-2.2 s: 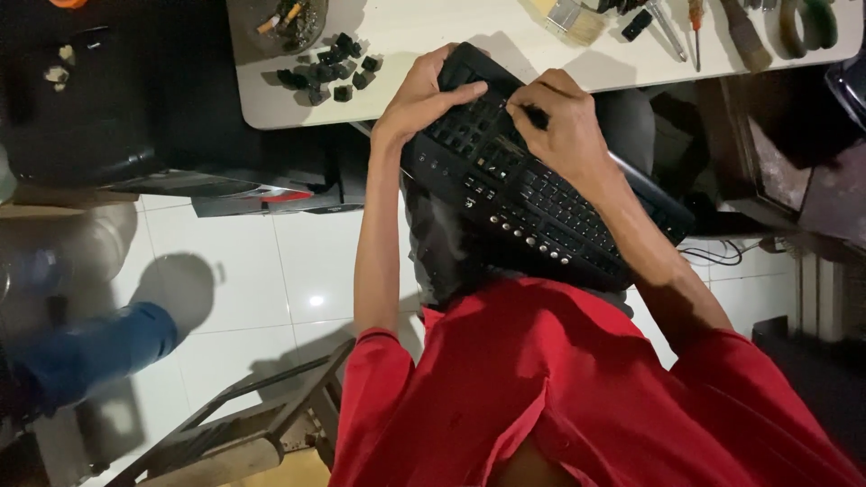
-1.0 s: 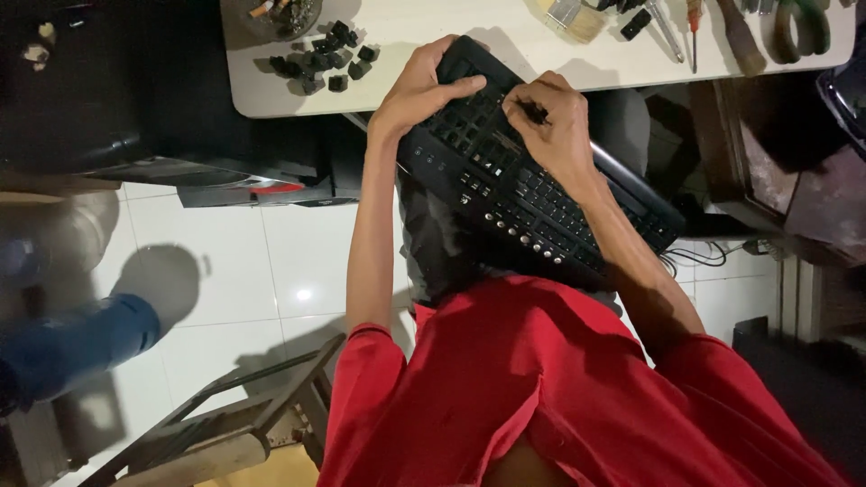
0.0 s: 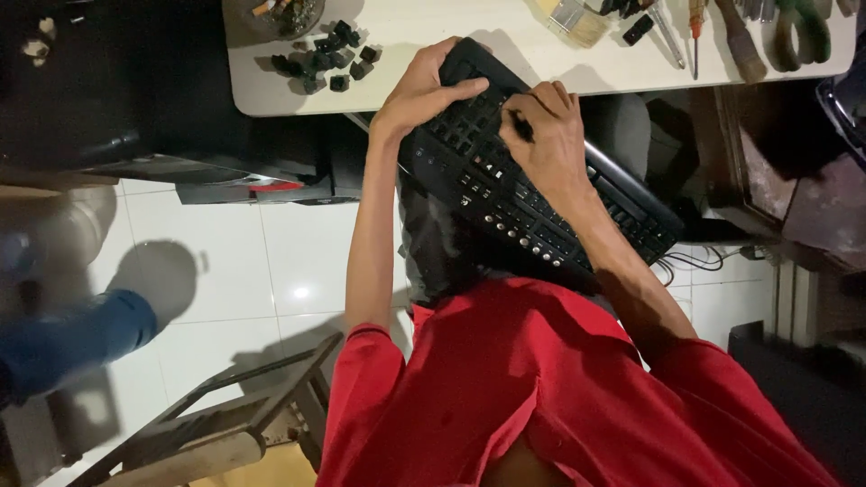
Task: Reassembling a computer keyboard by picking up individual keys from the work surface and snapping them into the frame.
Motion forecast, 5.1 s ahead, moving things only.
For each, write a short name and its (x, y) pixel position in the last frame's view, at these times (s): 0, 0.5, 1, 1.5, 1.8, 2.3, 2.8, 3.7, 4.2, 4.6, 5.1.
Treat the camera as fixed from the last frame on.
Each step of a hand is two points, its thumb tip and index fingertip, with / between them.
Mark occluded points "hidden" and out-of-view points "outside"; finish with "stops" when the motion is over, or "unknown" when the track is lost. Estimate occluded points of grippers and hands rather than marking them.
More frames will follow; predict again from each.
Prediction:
black computer keyboard: (537, 177) (538, 178) (536, 177) (539, 176) (538, 178) (533, 174) (523, 169) (525, 167) (523, 166) (523, 166) (550, 174)
left hand: (483, 84)/(457, 32) (486, 84)/(467, 32) (486, 86)/(461, 34) (488, 86)/(471, 33) (485, 86)/(465, 34) (487, 85)/(461, 32) (487, 78)/(487, 43) (489, 86)/(468, 30) (490, 84)/(468, 30) (488, 83)/(468, 29) (476, 89)/(469, 55)
right hand: (509, 110)/(506, 110) (515, 113)/(509, 118) (516, 114)/(510, 117) (516, 119)/(506, 117) (515, 115)/(506, 122) (507, 118)/(503, 118) (511, 114)/(506, 116) (494, 118)/(490, 119) (511, 118)/(510, 119) (521, 116)/(521, 117) (565, 113)/(573, 107)

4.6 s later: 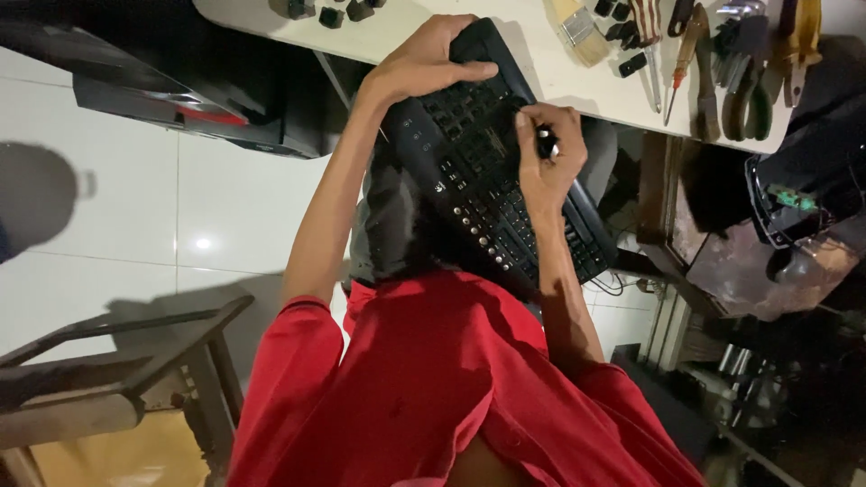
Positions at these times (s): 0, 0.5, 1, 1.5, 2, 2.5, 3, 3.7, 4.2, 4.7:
black computer keyboard: (501, 165) (518, 175) (539, 146) (555, 155) stops
thin black wire: hidden hidden hidden hidden (485, 106) (474, 101) (480, 103) (508, 107) (520, 118) (592, 86)
left hand: (493, 70)/(484, 8) (486, 73)/(484, 34) (445, 75)/(429, 72) (442, 67)/(451, 54) (432, 71)/(437, 52) (427, 69)/(438, 55) (476, 102)/(472, 86) (495, 104)/(505, 104) (505, 120)/(515, 120) (545, 117)/(560, 112)
right hand: (525, 115)/(523, 115) (562, 124)/(569, 120) (542, 59)/(546, 56) (537, 71)/(546, 73) (489, 112)/(489, 109) (478, 104)/(476, 106) (489, 112)/(491, 100) (514, 108)/(510, 108) (520, 123)/(520, 119) (555, 116)/(557, 119)

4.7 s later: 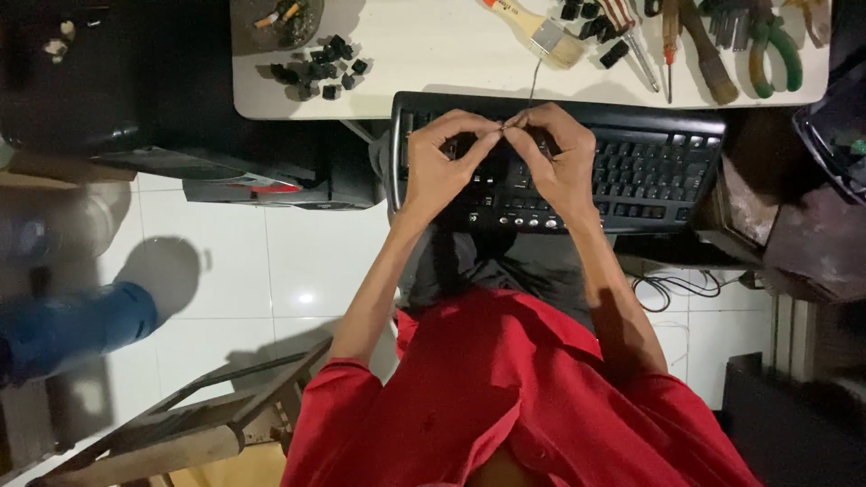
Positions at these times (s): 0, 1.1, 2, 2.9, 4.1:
thin black wire: (532, 92) (506, 113) (461, 174) (455, 135) (440, 132)
left hand: (494, 129)/(503, 121) (482, 154)/(487, 152) (450, 178)/(456, 170) (416, 138)/(407, 130) (411, 143)/(385, 121)
right hand: (511, 125)/(513, 127) (497, 152)/(506, 153) (462, 177)/(464, 178) (465, 138)/(465, 132) (448, 134)/(448, 126)

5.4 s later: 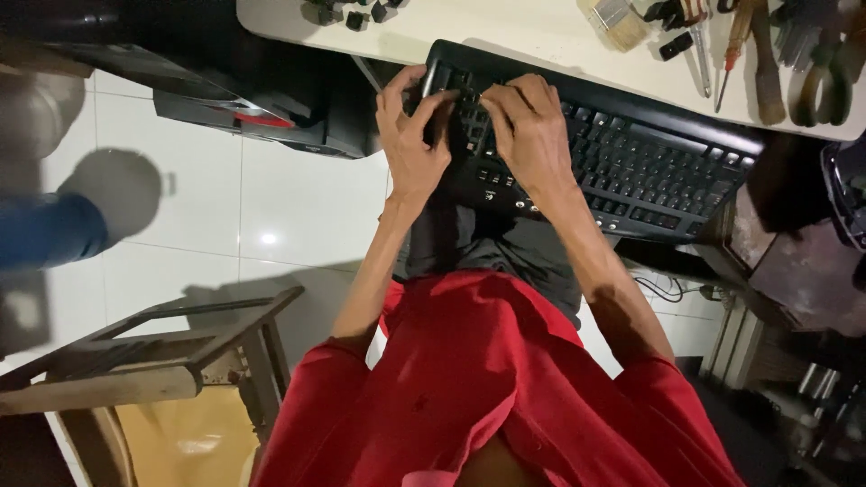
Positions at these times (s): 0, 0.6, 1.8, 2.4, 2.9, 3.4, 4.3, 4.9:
thin black wire: (476, 95) (486, 98) (585, 34) stops
small orange-handled screwdriver: (733, 50) (733, 50) (734, 51) (532, 124) (533, 125) (523, 120) stops
left hand: (445, 99)/(456, 92) (444, 99)/(451, 97) (450, 97)/(461, 91) (440, 101)/(469, 91) (431, 110)/(471, 93) (426, 120)/(470, 89) (432, 111)/(467, 90) (439, 106)/(463, 85)
right hand: (487, 99)/(489, 94) (489, 99)/(493, 103) (730, 30)/(761, 1) (524, 122)/(516, 115) (524, 120)/(518, 111) (512, 118)/(512, 107) (499, 109)/(496, 103) (502, 109)/(500, 108)

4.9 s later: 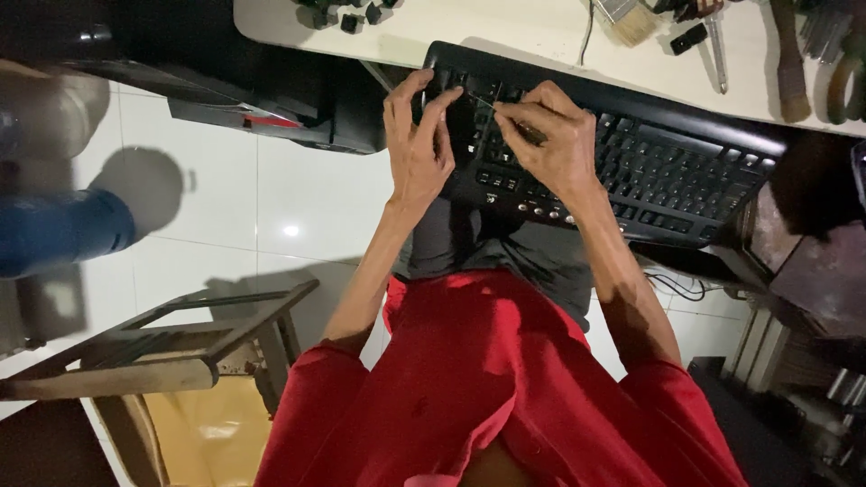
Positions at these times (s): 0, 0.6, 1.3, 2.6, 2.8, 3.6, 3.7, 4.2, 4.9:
left hand: (434, 108)/(458, 87) (437, 113)/(461, 92) (461, 88)/(459, 90) (459, 112)/(461, 87) (461, 115)/(462, 84) (459, 118)/(465, 89) (462, 115)/(464, 94) (450, 107)/(455, 93) (453, 104)/(453, 91)

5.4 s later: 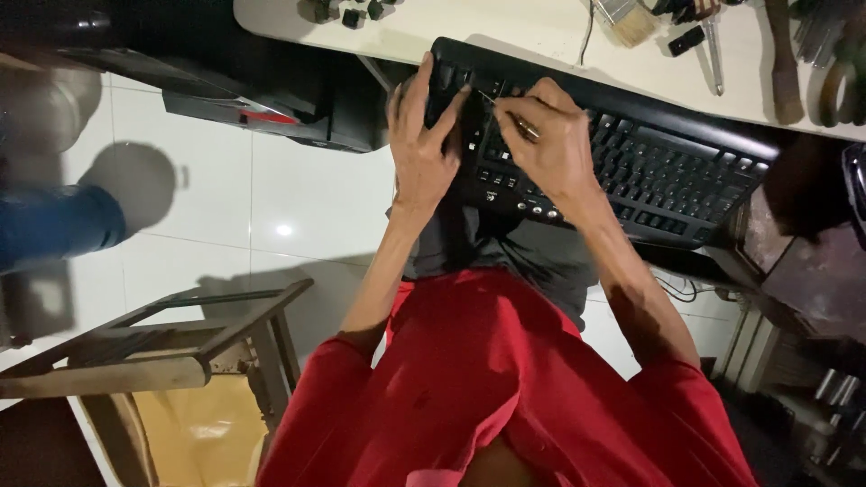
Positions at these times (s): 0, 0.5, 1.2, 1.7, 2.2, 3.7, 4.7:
small orange-handled screwdriver: (514, 119) (513, 116) (512, 118) (518, 121) (510, 129) (550, 130) (698, 31)
left hand: (453, 106)/(467, 86) (449, 104)/(468, 84) (447, 104)/(468, 83) (451, 104)/(463, 87) (454, 116)/(444, 115) (351, 118)/(353, 115) (446, 109)/(422, 72)
right hand: (502, 107)/(498, 102) (503, 105)/(496, 94) (498, 105)/(495, 101) (504, 111)/(501, 100) (495, 122)/(491, 114) (549, 134)/(547, 115) (682, 15)/(678, 4)

